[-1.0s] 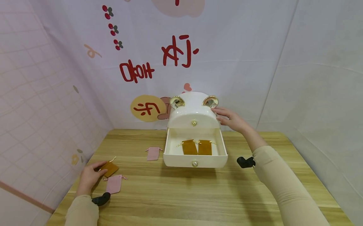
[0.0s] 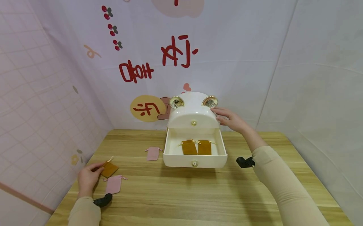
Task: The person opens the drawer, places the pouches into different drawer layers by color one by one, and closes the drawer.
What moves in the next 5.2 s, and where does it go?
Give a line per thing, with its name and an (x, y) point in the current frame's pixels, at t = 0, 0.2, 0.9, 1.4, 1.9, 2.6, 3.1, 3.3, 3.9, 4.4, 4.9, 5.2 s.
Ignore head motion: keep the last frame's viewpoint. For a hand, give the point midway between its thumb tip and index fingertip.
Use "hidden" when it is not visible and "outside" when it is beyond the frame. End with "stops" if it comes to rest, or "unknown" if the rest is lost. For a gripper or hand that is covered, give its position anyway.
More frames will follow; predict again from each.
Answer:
mustard drawstring pouch: (109, 169) (109, 169) (119, 156) (140, 151) (160, 142) (178, 142) (181, 148) stops
left hand: (102, 167) (101, 166) (112, 152) (134, 144) (155, 134) (177, 134) (179, 135) (181, 140) (190, 156) (195, 166) stops

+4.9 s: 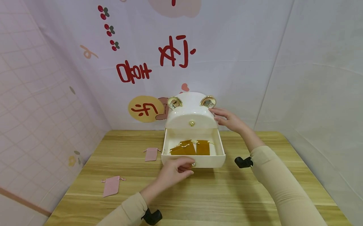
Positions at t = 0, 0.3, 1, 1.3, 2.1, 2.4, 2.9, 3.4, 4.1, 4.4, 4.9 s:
white rectangular drawer with gold knob: (193, 156) (193, 156) (193, 152) (193, 147) (192, 137) stops
left hand: (195, 169) (194, 167) (194, 162) (195, 155) (194, 141) (194, 137) (193, 138) (194, 143) (192, 150) stops

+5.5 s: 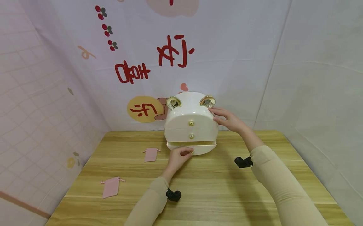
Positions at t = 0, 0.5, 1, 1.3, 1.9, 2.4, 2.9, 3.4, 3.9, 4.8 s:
white curved drawer with gold knob: (192, 149) (192, 154) (192, 158) (192, 160) stops
left hand: (193, 153) (193, 164) (194, 173) (194, 177) (194, 182) (179, 174) (149, 166) (125, 168) (117, 176) (115, 181)

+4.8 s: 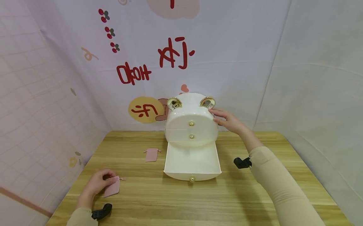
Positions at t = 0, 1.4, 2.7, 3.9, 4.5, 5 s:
pink drawstring pouch: (112, 186) (158, 163) (196, 165) stops
left hand: (115, 180) (159, 155) (201, 147) (164, 143) (156, 144) (156, 147)

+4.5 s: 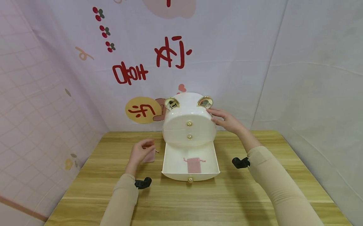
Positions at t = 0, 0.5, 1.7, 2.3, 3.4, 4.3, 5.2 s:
pink drawstring pouch: (150, 156) (150, 156) (150, 156) (148, 160) (152, 150) (166, 147) (181, 166)
left hand: (154, 144) (154, 147) (151, 154) (150, 155) (154, 144) (169, 140) (180, 145)

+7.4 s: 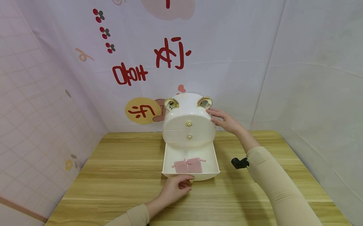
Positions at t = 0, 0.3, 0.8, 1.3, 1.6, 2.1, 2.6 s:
white curved drawer with gold knob: (191, 163) (190, 162) (190, 157) (190, 154) (190, 152) (189, 149) (189, 147)
left hand: (193, 185) (192, 182) (191, 171) (192, 164) (191, 159) (191, 152) (191, 150)

